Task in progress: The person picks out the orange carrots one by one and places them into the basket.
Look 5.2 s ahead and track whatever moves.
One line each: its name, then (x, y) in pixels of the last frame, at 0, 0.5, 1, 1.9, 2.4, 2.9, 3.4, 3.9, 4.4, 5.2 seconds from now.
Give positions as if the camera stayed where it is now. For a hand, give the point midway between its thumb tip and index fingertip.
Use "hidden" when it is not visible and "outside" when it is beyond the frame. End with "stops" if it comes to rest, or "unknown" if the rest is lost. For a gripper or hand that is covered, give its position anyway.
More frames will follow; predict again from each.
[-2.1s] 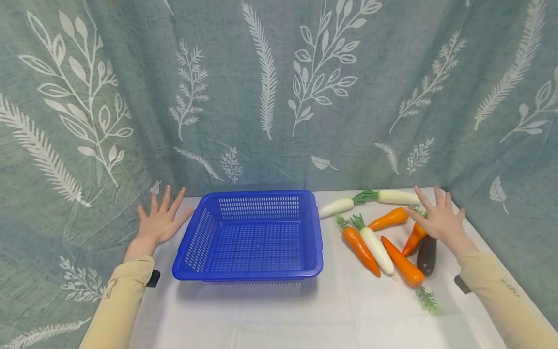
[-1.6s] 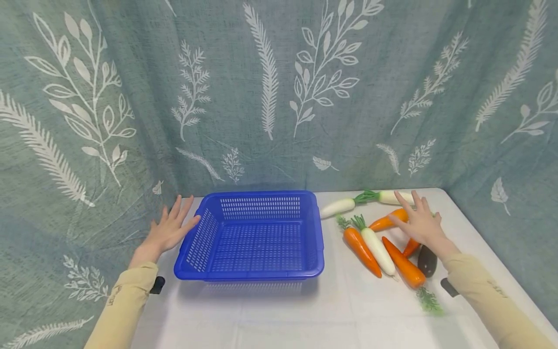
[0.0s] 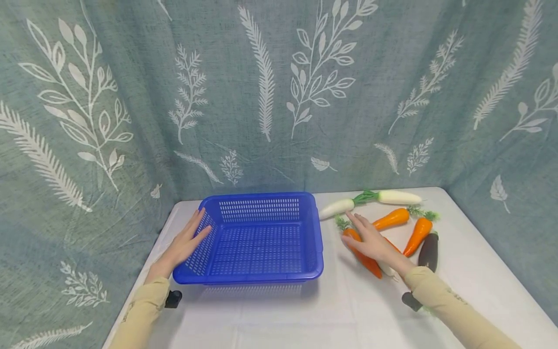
orange carrot with short leaves: (362, 254) (361, 251) (355, 254) (344, 253) (344, 252) (343, 252) (343, 252) (343, 251) (344, 252) (347, 238)
right hand: (332, 222) (327, 227) (327, 234) (325, 232) (326, 231) (326, 231) (326, 231) (326, 230) (328, 229) (334, 216)

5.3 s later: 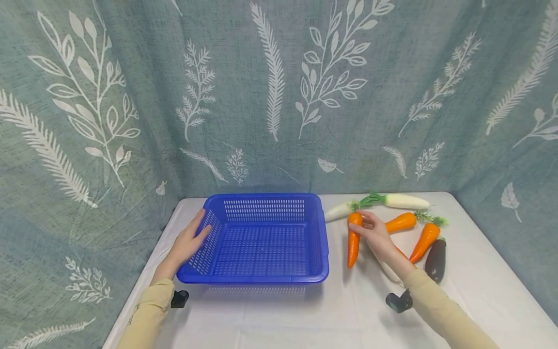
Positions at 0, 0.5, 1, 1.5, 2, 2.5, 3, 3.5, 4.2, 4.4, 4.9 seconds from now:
orange carrot with short leaves: (354, 238) (352, 232) (344, 230) (333, 230) (318, 231) (304, 233) (291, 236) (279, 237) (263, 236) (259, 237) (253, 244)
right hand: (340, 217) (341, 211) (336, 208) (324, 208) (311, 209) (296, 211) (285, 214) (276, 216) (262, 216) (256, 215) (251, 223)

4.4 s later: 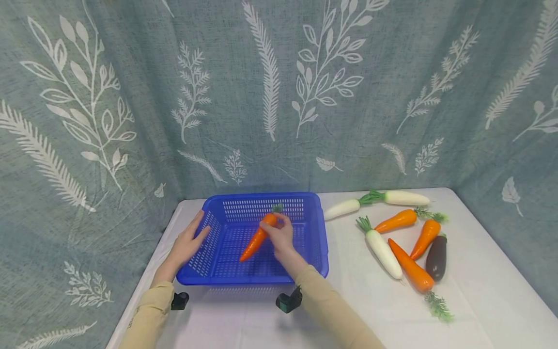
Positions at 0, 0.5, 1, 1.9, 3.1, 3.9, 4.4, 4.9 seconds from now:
orange carrot with short leaves: (258, 238) (252, 244) (255, 253) (255, 254) (230, 252) stops
right hand: (255, 215) (250, 224) (252, 232) (250, 236) (229, 247) (231, 243) stops

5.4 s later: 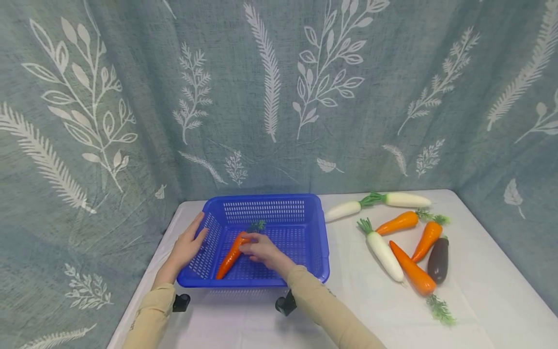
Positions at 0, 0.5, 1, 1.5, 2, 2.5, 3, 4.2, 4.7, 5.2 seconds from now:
right hand: (231, 241) (230, 239) (243, 234) (258, 231) (270, 228) (290, 221) (313, 221) (381, 242) (383, 255) (379, 259)

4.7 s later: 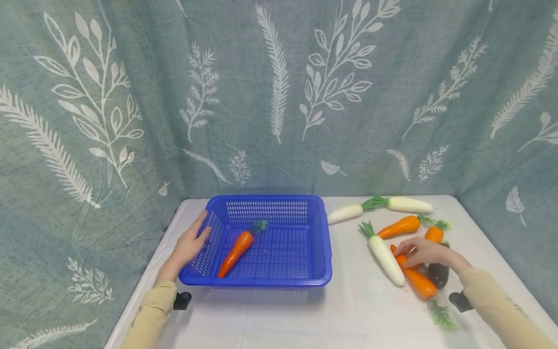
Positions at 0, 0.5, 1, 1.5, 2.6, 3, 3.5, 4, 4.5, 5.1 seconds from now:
orange carrot with long leaves: (415, 274) (412, 272) (404, 273) (402, 271) (402, 274) (403, 272) (404, 268) (402, 261) (397, 255) (391, 250)
right hand: (385, 259) (380, 262) (374, 254) (372, 252) (373, 252) (376, 250) (379, 246) (378, 240) (377, 235) (373, 228)

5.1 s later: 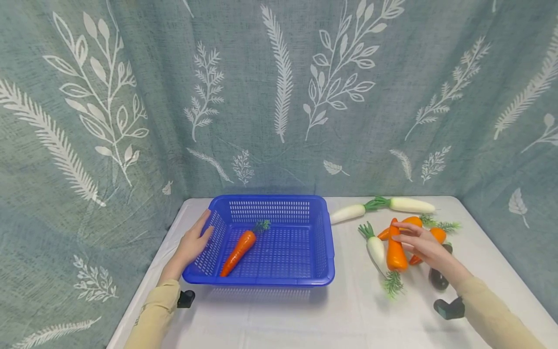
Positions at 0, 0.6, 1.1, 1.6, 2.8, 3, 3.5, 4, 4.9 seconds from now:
orange carrot with long leaves: (396, 246) (393, 247) (387, 242) (374, 236) (340, 224) (333, 225) (317, 227) (307, 227) (291, 231)
right hand: (376, 228) (374, 228) (371, 223) (361, 217) (333, 207) (327, 207) (311, 210) (301, 211) (285, 215)

